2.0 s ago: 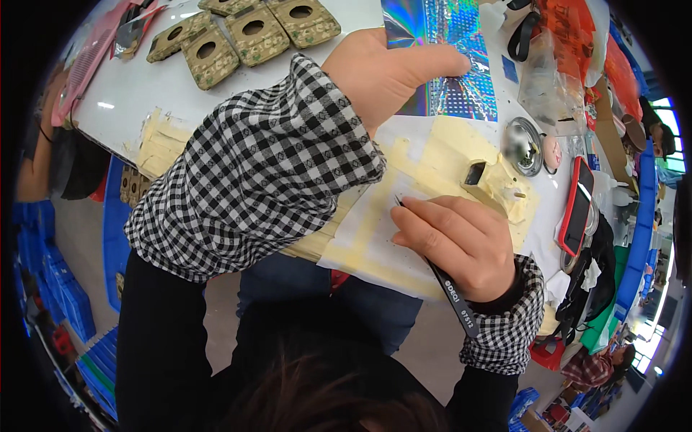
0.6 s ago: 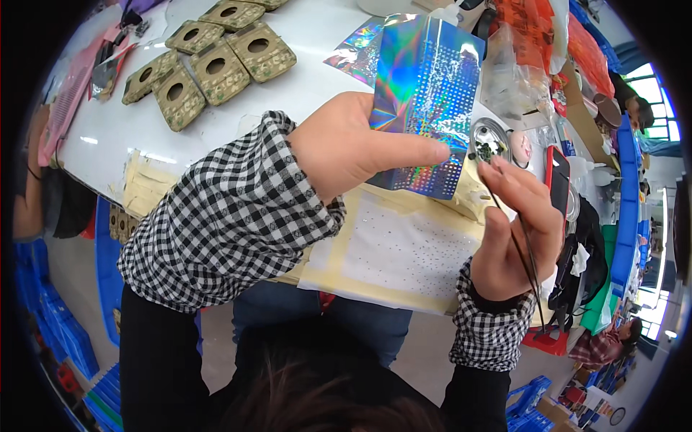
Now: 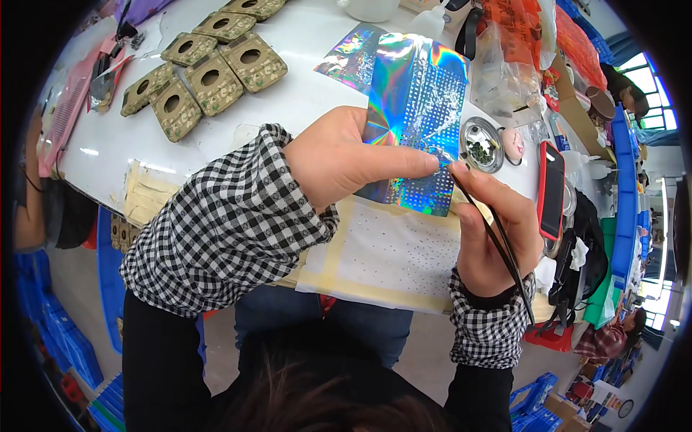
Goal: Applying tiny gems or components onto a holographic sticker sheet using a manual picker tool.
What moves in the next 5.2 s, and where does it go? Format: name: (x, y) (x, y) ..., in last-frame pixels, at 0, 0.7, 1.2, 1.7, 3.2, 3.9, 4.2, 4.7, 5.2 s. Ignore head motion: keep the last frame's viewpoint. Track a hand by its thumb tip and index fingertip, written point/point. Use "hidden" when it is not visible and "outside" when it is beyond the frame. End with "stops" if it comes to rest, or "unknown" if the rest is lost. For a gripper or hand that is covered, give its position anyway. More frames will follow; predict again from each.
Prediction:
holographic sticker sheet with dot grid: (414, 123) (415, 120) (416, 119) (417, 119) (412, 120) (398, 89) (384, 80) (386, 87) (408, 108)
black tweezers: (500, 244) (501, 246) (500, 245) (501, 247) (474, 263) (475, 272) (435, 293) (412, 293) (494, 280)
left hand: (426, 166)/(426, 153) (432, 163)/(436, 149) (429, 164)/(437, 149) (432, 165)/(441, 149) (426, 160)/(434, 150) (417, 124)/(422, 120) (410, 103)/(400, 94) (405, 92)/(416, 87) (419, 146)/(415, 134)
right hand: (442, 207)/(471, 175) (446, 205)/(471, 177) (450, 199)/(470, 174) (451, 197)/(471, 174) (435, 213)/(448, 187) (428, 231)/(441, 206) (391, 266)/(395, 243) (397, 262)/(388, 251) (449, 248)/(463, 228)

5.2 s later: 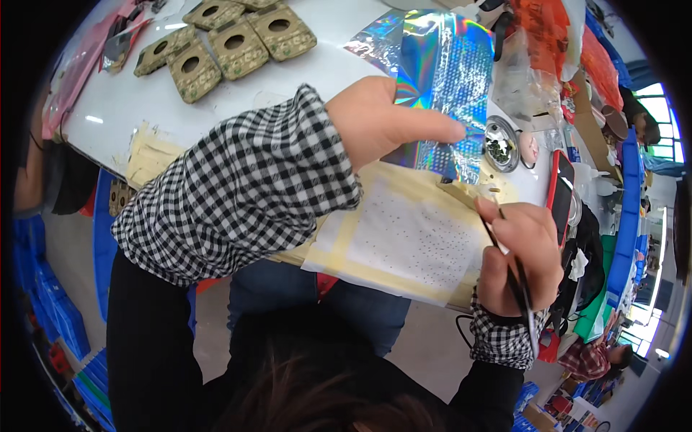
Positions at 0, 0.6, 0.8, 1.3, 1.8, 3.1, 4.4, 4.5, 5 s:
holographic sticker sheet with dot grid: (441, 95) (448, 121) (449, 123) (452, 122) (453, 123) (449, 122) (451, 124) (451, 124) (439, 99)
black tweezers: (515, 275) (522, 253) (521, 251) (522, 248) (523, 249) (475, 256) (487, 266) (487, 266) (496, 270)
left hand: (448, 133)/(444, 122) (461, 166)/(461, 152) (468, 167)/(467, 153) (463, 170)/(470, 155) (468, 170)/(472, 157) (465, 168)/(467, 153) (466, 174)/(474, 158) (462, 174)/(472, 158) unknown
right hand: (471, 239)/(492, 219) (471, 215)/(497, 181) (471, 209)/(498, 178) (477, 205)/(495, 176) (478, 201)/(494, 179) (449, 216)/(463, 192) (455, 220)/(471, 192) (455, 219)/(471, 194) (459, 220)/(480, 196)

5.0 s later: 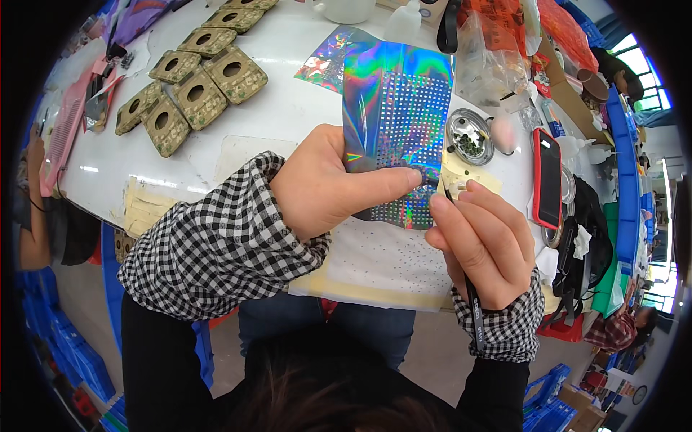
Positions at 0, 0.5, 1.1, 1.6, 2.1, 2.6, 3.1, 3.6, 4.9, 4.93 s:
holographic sticker sheet with dot grid: (379, 112) (364, 92) (368, 95) (372, 91) (391, 121) (399, 136) stops
black tweezers: (467, 270) (432, 287) (405, 287) (421, 286) (489, 255) (485, 251) (488, 247) (492, 246) (445, 260) (445, 260)
right hand: (424, 227)/(435, 200) (395, 249)/(393, 228) (376, 260)/(362, 239) (386, 259)/(378, 240) (443, 222)/(454, 191) (435, 215)/(448, 186) (438, 212)/(449, 183) (441, 205)/(448, 183) (418, 220)/(422, 194) (417, 220)/(421, 194)

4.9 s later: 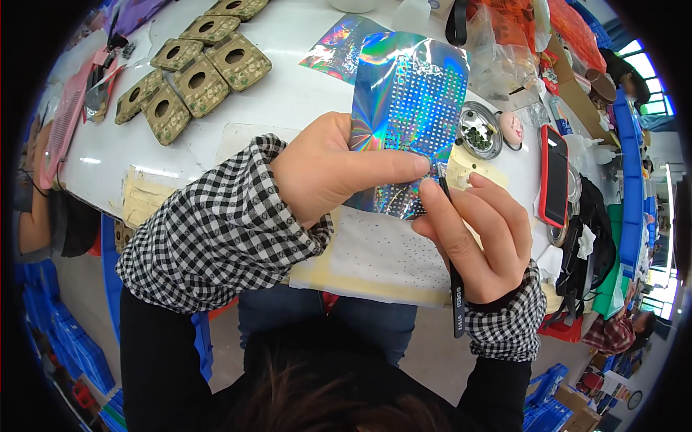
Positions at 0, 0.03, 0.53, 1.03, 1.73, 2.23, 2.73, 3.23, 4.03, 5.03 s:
holographic sticker sheet with dot grid: (404, 125) (404, 125) (408, 123) (407, 123) (407, 124) (408, 124) (409, 125) (403, 122) (392, 75) (402, 110)
black tweezers: (452, 255) (452, 255) (461, 259) (463, 261) (459, 259) (459, 259) (462, 264) (469, 272) (405, 291) (499, 248)
right hand: (424, 213)/(430, 186) (424, 213)/(429, 186) (424, 217)/(429, 191) (425, 218)/(432, 192) (422, 220)/(431, 191) (421, 218)/(430, 190) (422, 220)/(431, 191) (422, 231)/(430, 204) (383, 262)/(357, 242) (457, 226)/(473, 193)

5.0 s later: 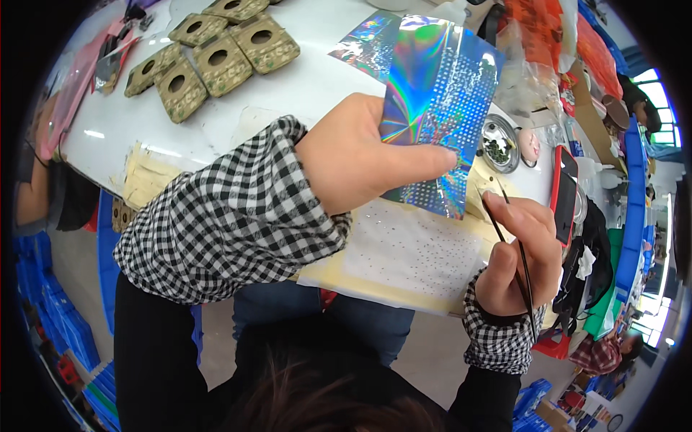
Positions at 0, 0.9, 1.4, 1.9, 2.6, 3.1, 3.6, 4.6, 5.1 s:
holographic sticker sheet with dot grid: (437, 117) (437, 132) stops
left hand: (453, 162)/(452, 145) (450, 177)/(455, 159) (444, 182)/(456, 162) (449, 177)/(455, 158) (454, 180)/(460, 171) (453, 182)/(458, 173) (456, 186)/(467, 169) (456, 187)/(465, 171) (455, 182)/(456, 173)
right hand: (477, 239)/(499, 208) (473, 220)/(494, 192) (474, 218)/(492, 190) (479, 225)/(498, 199) (471, 219)/(491, 203) (472, 218)/(490, 199) (475, 218)/(493, 202) stops

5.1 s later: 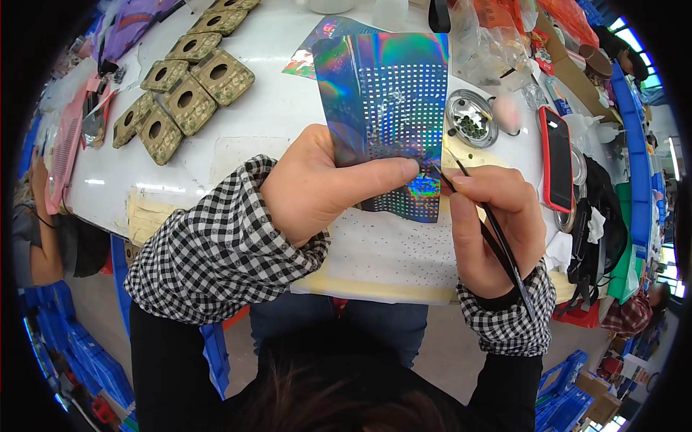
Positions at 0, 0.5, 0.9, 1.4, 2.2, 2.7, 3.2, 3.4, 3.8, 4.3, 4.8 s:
black tweezers: (495, 240) (494, 238) (492, 236) (502, 240) (488, 240) (487, 238) (487, 238) (486, 237) (488, 238) (489, 239) (462, 245)
right hand: (447, 201)/(461, 180) (446, 200)/(458, 176) (444, 200)/(455, 177) (447, 202)/(463, 181) (443, 199)/(453, 178) (439, 201)/(451, 177) (442, 199)/(452, 176) (442, 197)/(450, 176) (441, 197)/(454, 175) (442, 198)/(454, 175) (427, 198)/(439, 173)

